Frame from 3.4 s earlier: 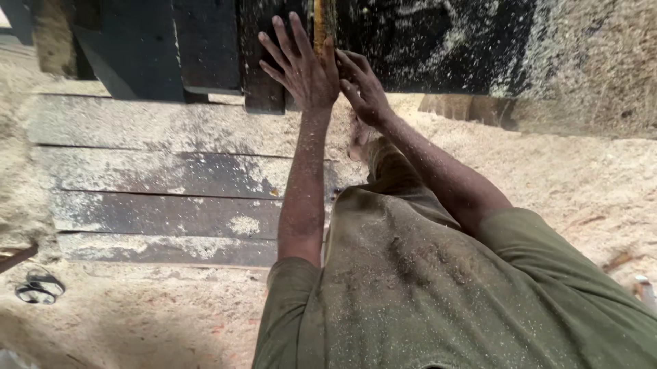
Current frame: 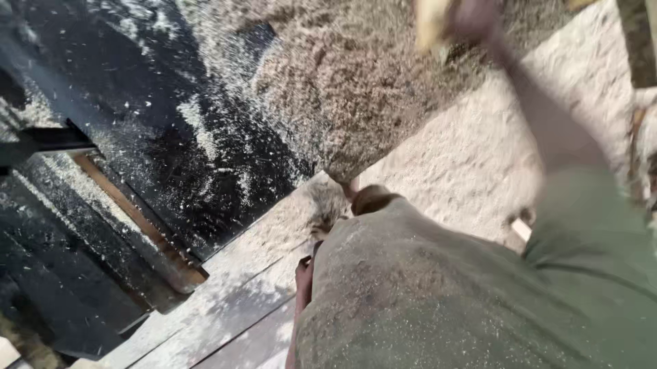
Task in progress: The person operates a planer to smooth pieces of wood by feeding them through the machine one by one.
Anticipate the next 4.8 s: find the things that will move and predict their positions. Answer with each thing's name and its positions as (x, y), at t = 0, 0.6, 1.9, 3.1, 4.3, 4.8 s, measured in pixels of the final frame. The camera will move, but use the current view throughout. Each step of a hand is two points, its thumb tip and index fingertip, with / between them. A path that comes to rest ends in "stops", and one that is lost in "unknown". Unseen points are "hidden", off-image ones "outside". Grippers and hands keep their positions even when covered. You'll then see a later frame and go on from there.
long pale yellow plank: (433, 25) (380, 109) (215, 133) (288, 222) (230, 205) (196, 175)
wide yellow slab with dark patch: hidden hidden (312, 30) (387, 90) stops
left hand: (317, 247)/(310, 248) (338, 210)/(331, 195) (259, 156)/(200, 165) (313, 294)/(314, 279) (255, 265)/(222, 260) (189, 223)/(153, 220)
right hand: (430, 18)/outside (416, 202)/(427, 174) (286, 25)/outside (257, 267)/(257, 231) (216, 258)/(214, 229) (170, 194)/(176, 177)

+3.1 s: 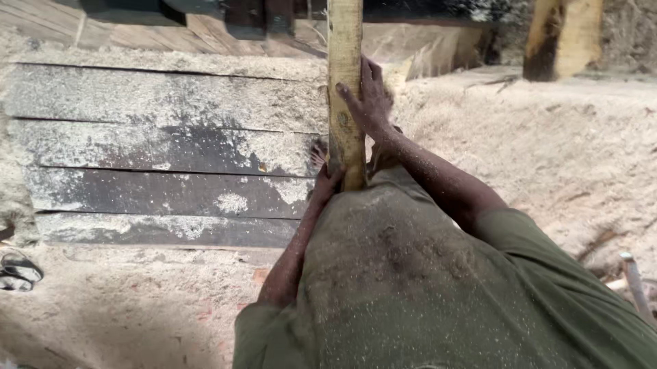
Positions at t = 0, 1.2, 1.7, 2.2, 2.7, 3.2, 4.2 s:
long pale yellow plank: (345, 90) (319, 18) outside outside hidden hidden hidden
wide yellow slab with dark patch: (565, 37) (565, 37) (565, 37) (499, 46) (434, 55) (361, 71) (344, 21)
left hand: (338, 162)/(339, 154) (323, 84)/(305, 46) outside (322, 146)/(306, 130) (376, 106)/(372, 94) (352, 112)/(346, 104) (358, 96)/(320, 47)
right hand: (334, 83)/(357, 51) (322, 28)/outside outside unknown

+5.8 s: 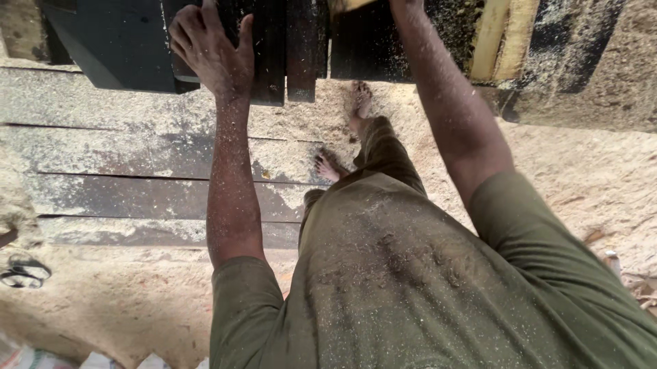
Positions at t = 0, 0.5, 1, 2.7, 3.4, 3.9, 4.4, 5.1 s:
narrow yellow plank: (503, 39) (503, 39) (516, 11) (343, 94) (347, 9) outside hidden hidden
golden slab with bark edge: hidden hidden hidden hidden (560, 4) (533, 26) (421, 117) (353, 136)
left hand: (253, 5)/outside (249, 18)/(210, 1) (246, 11)/outside (347, 144)/(325, 113) (339, 49)/(334, 21) (368, 80)/(346, 45) (393, 151)/(377, 123) (336, 185)/(334, 173)

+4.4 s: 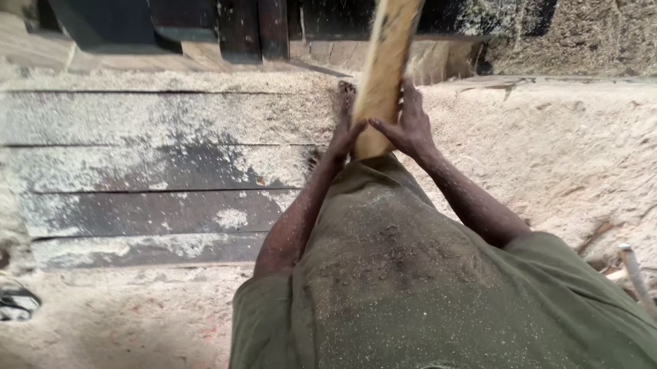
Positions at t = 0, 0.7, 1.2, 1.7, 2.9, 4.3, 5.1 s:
golden slab with bark edge: (385, 77) (322, 104) (318, 53) (315, 46) outside outside hidden
reddish-brown tapered wood piece: hidden hidden hidden hidden hidden (656, 7) (336, 80)
left hand: (364, 118)/(350, 98) (315, 163)/(314, 155) (305, 86)/(299, 87) (320, 109)/(301, 79) (312, 131)/(291, 118) (357, 127)/(341, 120) (336, 150)/(317, 135)
right hand: (372, 112)/(415, 66) (294, 86)/(337, 35) unknown

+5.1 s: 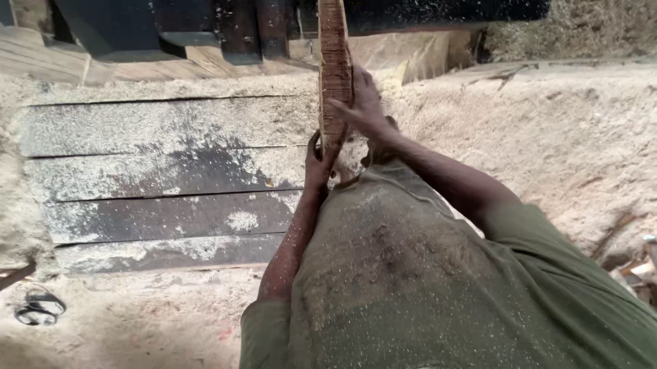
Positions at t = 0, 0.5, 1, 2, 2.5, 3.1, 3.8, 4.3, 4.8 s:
reddish-brown tapered wood piece: (335, 77) outside outside outside hidden hidden hidden hidden hidden
narrow yellow plank with grey bark: hidden hidden hidden hidden hidden (381, 77) (319, 89) (312, 49) (310, 35)
left hand: (338, 145)/(319, 133) (315, 42)/(280, 14) (312, 25)/(281, 12) outside (328, 180)/(309, 177) (377, 109)/(369, 100) (321, 145)/(320, 139) (291, 79)/(266, 89) (288, 54)/(285, 47)
right hand: (329, 97)/(358, 57) outside outside unknown

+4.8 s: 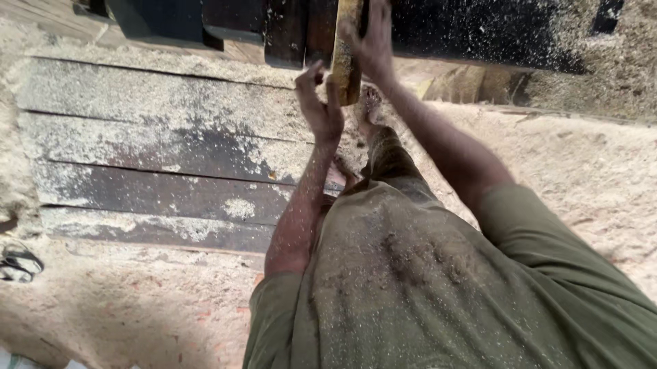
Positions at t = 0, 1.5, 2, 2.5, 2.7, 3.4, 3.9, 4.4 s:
narrow yellow plank with grey bark: (348, 51) outside outside outside outside hidden hidden hidden
plank with dark bark face: hidden hidden hidden hidden (591, 68) (415, 129) (404, 83) (374, 100)
left hand: (324, 68)/(321, 58) (312, 174)/(306, 167) (297, 175)/(287, 180) (333, 142)/(324, 140) (350, 128)/(339, 124) (313, 155)/(327, 143) (338, 138)/(383, 140) (361, 156)/(350, 135)

